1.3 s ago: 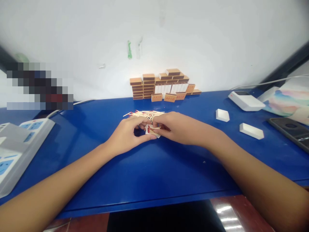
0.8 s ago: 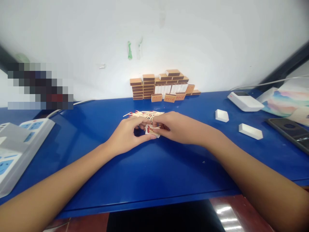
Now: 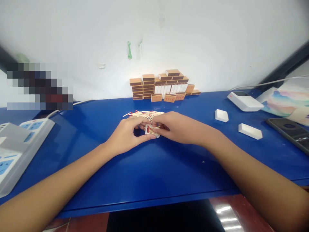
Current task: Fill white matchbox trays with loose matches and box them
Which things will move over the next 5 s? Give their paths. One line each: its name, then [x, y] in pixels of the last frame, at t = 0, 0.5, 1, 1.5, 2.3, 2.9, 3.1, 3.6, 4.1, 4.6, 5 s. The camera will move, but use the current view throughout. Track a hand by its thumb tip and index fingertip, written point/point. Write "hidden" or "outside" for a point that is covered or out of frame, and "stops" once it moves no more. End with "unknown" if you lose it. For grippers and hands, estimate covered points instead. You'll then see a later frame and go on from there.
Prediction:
right hand: [155, 129]/[160, 134] [154, 129]/[159, 135] [153, 130]/[156, 135] [154, 131]/[154, 135] [155, 131]/[157, 134] [155, 131]/[155, 135] [155, 130]/[153, 134] [155, 130]/[154, 134] [154, 130]/[156, 135] [155, 132]/[157, 136] [155, 131]/[161, 136]

